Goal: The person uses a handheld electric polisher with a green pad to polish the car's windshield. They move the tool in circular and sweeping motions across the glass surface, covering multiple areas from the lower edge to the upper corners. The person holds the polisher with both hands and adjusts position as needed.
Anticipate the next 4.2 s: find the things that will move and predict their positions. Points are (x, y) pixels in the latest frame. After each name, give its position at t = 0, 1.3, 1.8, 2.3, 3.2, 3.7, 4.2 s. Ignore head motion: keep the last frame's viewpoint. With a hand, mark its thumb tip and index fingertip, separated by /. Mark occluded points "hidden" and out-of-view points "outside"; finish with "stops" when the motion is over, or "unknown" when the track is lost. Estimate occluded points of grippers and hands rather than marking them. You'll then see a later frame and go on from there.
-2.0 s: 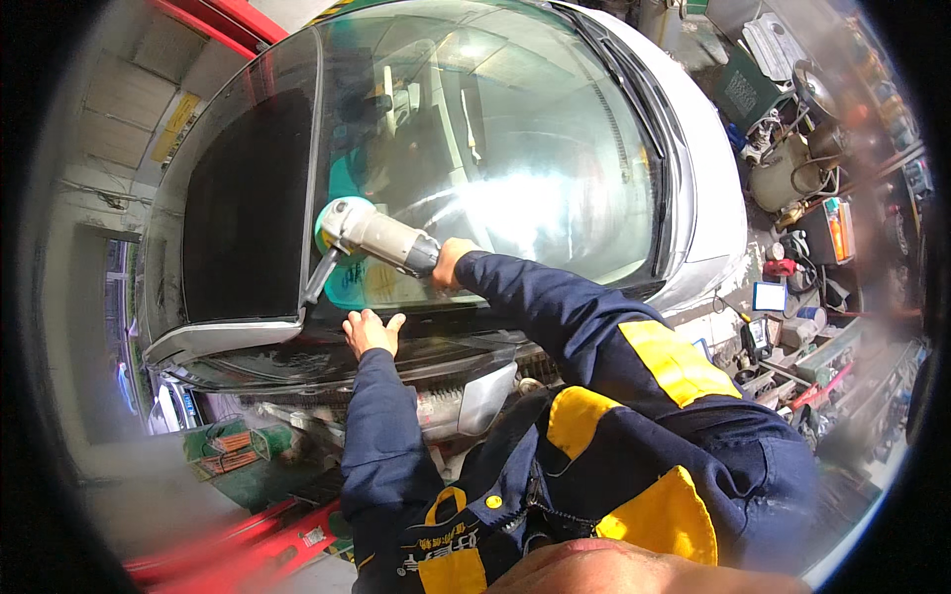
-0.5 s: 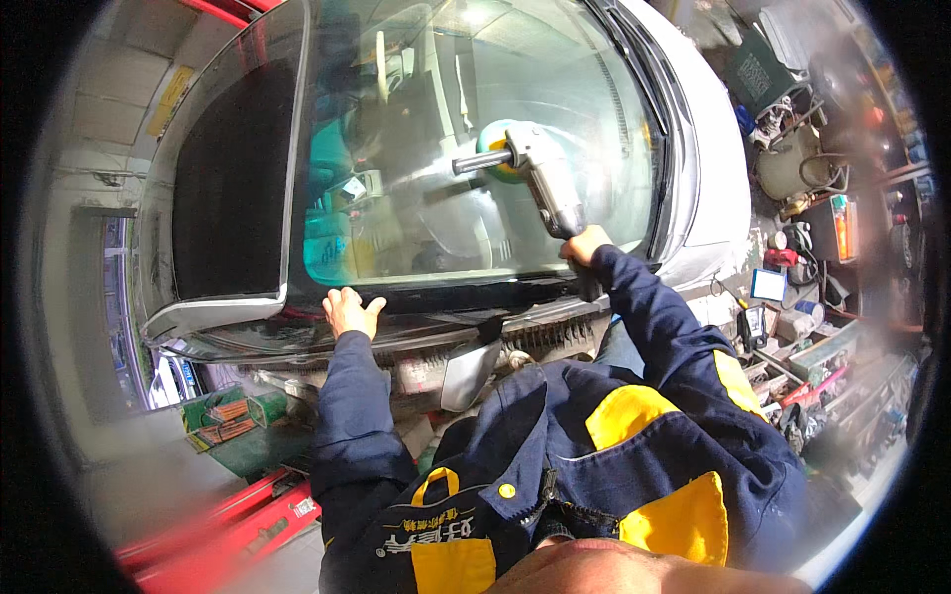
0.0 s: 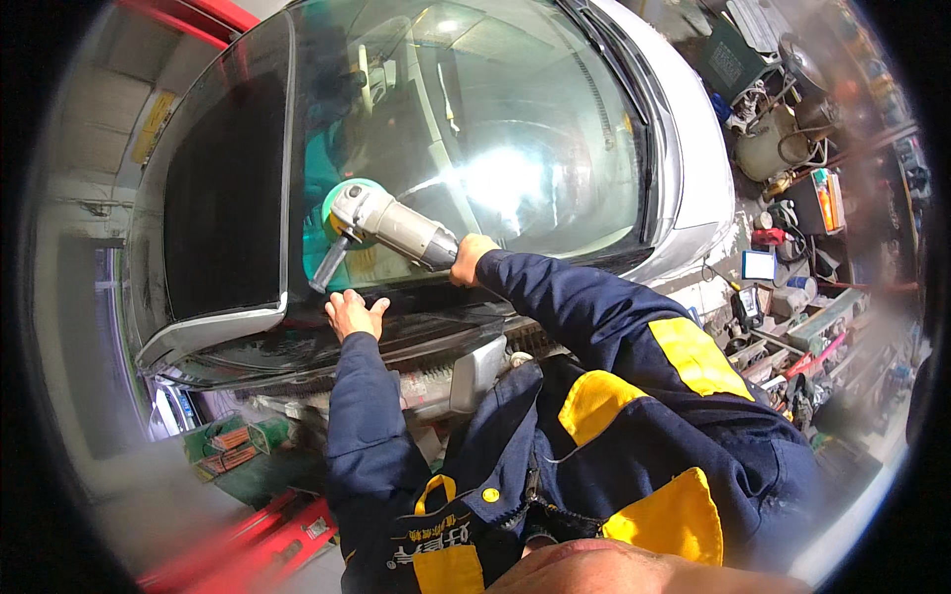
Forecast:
electric polisher with green pad: (392, 224) (569, 186) (414, 229) (567, 216) (500, 237) (543, 251) (639, 253)
left hand: (384, 305)/(360, 305) (379, 308)/(355, 306) (360, 255)/(347, 243) (521, 209)/(512, 201) (454, 252)/(444, 242) (496, 260)/(485, 250) (613, 242)/(603, 234)
right hand: (460, 275)/(471, 268) (579, 267)/(587, 265) (475, 293)/(485, 283) (588, 291)/(596, 290) (542, 311)/(548, 304) (569, 322)/(577, 314) (636, 324)/(636, 319)

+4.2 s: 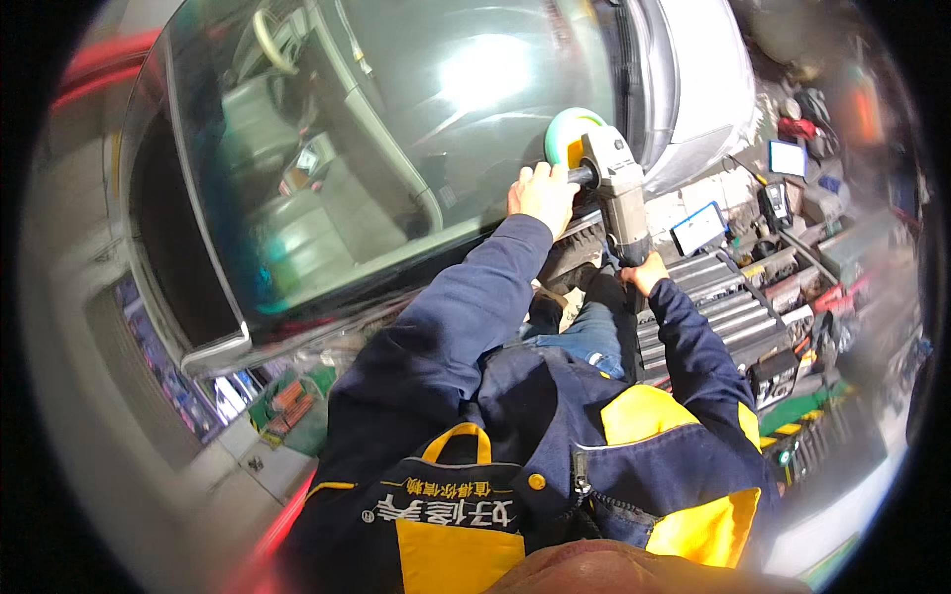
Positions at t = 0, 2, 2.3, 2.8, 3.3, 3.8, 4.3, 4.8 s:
electric polisher with green pad: (617, 190) (392, 387) (494, 337) (669, 350) (659, 291) (685, 266) (721, 286) (749, 303)
small white cloth: hidden hidden hidden hidden hidden hidden (675, 316) (695, 339)
left hand: (571, 189)/(557, 178) (347, 451)/(357, 436) (444, 337)/(434, 319) (462, 333)/(450, 309) (458, 340)/(444, 310) (454, 338)/(427, 304) (431, 326)/(405, 301) (606, 338)/(615, 300)
right hand: (621, 274)/(623, 264) (477, 415)/(479, 392) (538, 437)/(546, 413) (615, 412)/(623, 394) (636, 327)/(635, 316) (662, 283)/(660, 276) (689, 315)/(681, 292) (703, 337)/(696, 316)

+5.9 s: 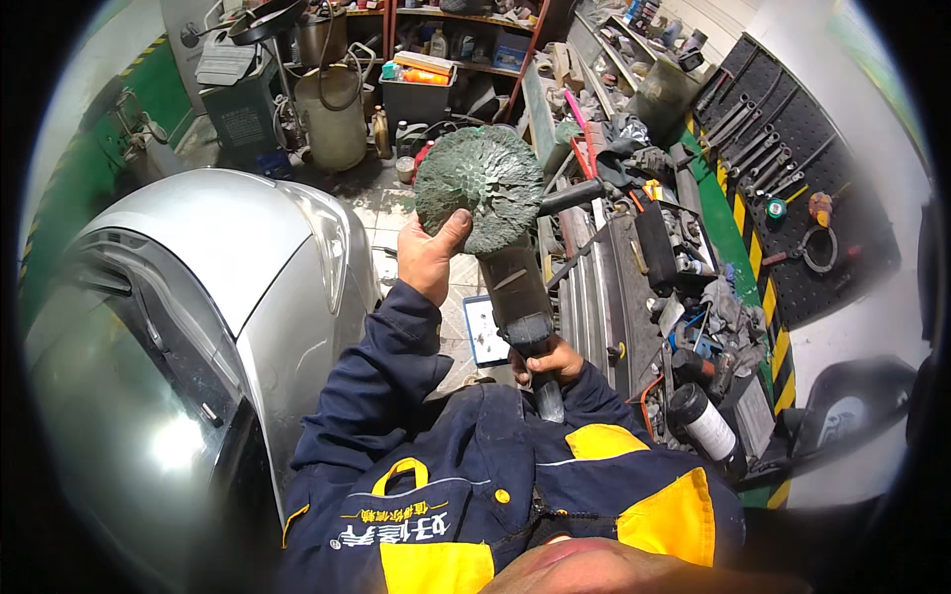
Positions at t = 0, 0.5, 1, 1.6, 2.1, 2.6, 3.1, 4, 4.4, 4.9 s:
electric polisher with green pad: (508, 260) (482, 225) (418, 185) (406, 153) (384, 139) (247, 109) (140, 137) (134, 473) outside (226, 416)
gray power cord: hidden hidden hidden hidden hidden (417, 228) (359, 214) (315, 239) (333, 286) (325, 143)
small white cloth: (526, 370) (509, 322) (492, 275) (652, 300) (648, 276) (642, 244) stops
left hand: (464, 211)/(456, 196) (446, 231)/(467, 216) (375, 189)/(410, 144) (364, 134)/(405, 113) (340, 125)/(388, 103) (205, 92)/(235, 63) (123, 102)/(103, 103) unknown
right hand: (528, 365)/(512, 349) (508, 330)/(484, 305) (482, 279)/(459, 272) (656, 295)/(671, 281) (634, 263)/(634, 248) (428, 246)/(409, 243) (402, 177)/(400, 172) (354, 87)/(354, 86) (375, 57)/(376, 57) (338, 87)/(337, 86)

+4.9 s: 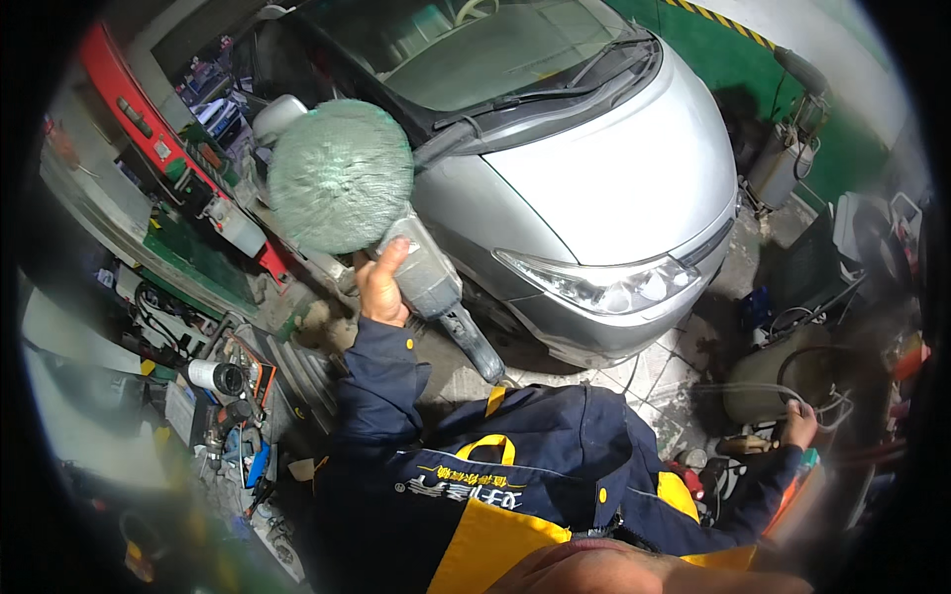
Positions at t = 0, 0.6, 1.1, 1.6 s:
electric polisher with green pad: (409, 255) (487, 291) (516, 338) (446, 330)
gray power cord: (736, 388) (567, 297) (557, 346) (583, 411)
left hand: (397, 243)/(403, 230) (466, 286)/(514, 261) (486, 335)/(556, 311) (403, 328)/(460, 278)
right hand: (792, 407)/(794, 405) (588, 330)/(583, 305) (560, 369)/(551, 348) (641, 467)/(646, 458)

